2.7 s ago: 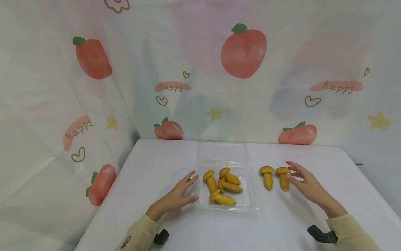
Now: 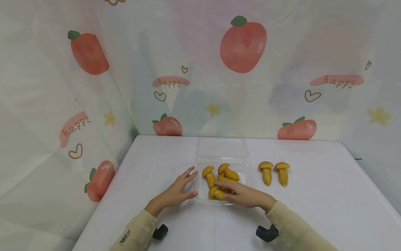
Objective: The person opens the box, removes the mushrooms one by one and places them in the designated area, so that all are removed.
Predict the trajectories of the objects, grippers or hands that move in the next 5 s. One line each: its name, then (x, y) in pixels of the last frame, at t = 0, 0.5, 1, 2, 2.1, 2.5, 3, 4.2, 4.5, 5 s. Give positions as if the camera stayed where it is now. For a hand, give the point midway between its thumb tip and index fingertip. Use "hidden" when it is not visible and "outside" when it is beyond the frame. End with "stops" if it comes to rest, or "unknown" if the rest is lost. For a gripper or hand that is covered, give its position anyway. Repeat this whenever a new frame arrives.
yellow mushroom: (219, 195) (219, 195) (219, 191) (235, 174) (235, 174) (240, 170) (245, 170) (263, 169) (267, 169) (275, 170)
right hand: (225, 189) (225, 189) (224, 186) (239, 169) (240, 167) (247, 160) (249, 162) (267, 163) (271, 164) (279, 165)

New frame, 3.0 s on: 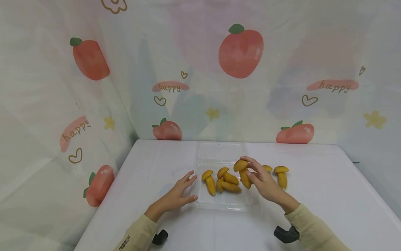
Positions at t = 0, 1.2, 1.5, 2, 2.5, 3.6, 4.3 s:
yellow mushroom: (244, 174) (262, 172) (266, 172) (274, 173) (283, 173) (300, 173) (299, 179)
right hand: (248, 165) (266, 167) (270, 167) (278, 168) (289, 168) (306, 167) (306, 172)

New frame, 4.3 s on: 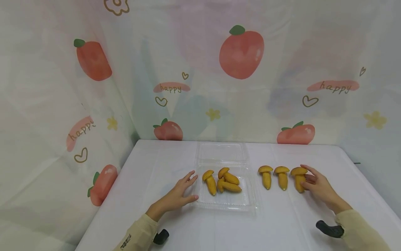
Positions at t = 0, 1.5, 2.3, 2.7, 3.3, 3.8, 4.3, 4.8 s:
right hand: (307, 173) (305, 166) (259, 173) (238, 185) (231, 187) (230, 188) (231, 190) (230, 185)

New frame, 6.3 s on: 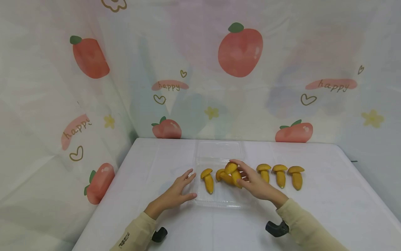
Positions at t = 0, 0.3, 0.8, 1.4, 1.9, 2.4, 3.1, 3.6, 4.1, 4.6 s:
yellow mushroom: (234, 174) (240, 173) (253, 171) (272, 169) (289, 169) (302, 170) (311, 173) (318, 177) (314, 179) (314, 179)
right hand: (239, 170) (245, 169) (257, 166) (277, 165) (294, 164) (307, 165) (316, 167) (324, 170) stops

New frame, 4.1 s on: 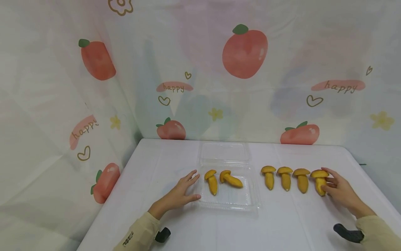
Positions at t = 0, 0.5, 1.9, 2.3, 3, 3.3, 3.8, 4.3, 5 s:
right hand: (329, 175) (329, 175) (315, 168) (299, 170) (273, 168) (263, 168) (242, 175) (232, 176) (233, 175)

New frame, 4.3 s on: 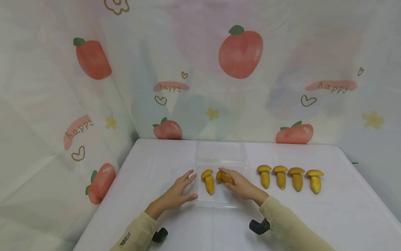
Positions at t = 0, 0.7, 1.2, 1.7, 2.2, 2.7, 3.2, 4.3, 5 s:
yellow mushroom: (226, 178) (224, 178) (228, 176) (233, 173) (246, 173) (263, 172) (284, 171) (321, 176) (334, 177)
right hand: (229, 176) (229, 174) (232, 171) (237, 170) (251, 168) (269, 166) (291, 165) (326, 169) (340, 168)

